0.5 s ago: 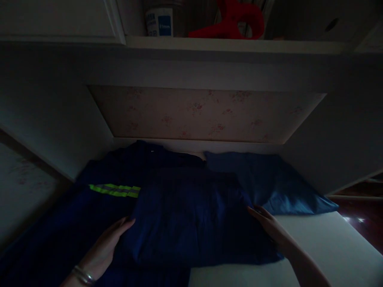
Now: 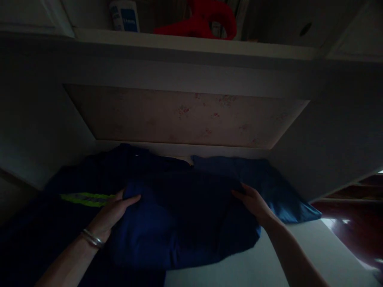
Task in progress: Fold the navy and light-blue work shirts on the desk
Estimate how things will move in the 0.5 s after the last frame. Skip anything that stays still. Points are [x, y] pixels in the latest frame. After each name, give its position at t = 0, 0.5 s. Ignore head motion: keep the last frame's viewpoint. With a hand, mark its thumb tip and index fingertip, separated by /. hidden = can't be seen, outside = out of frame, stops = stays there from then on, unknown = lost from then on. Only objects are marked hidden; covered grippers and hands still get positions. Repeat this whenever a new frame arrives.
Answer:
navy work shirt with reflective stripe: [186, 219] [247, 187]
right hand: [232, 190]/[229, 185] [281, 169]/[287, 162]

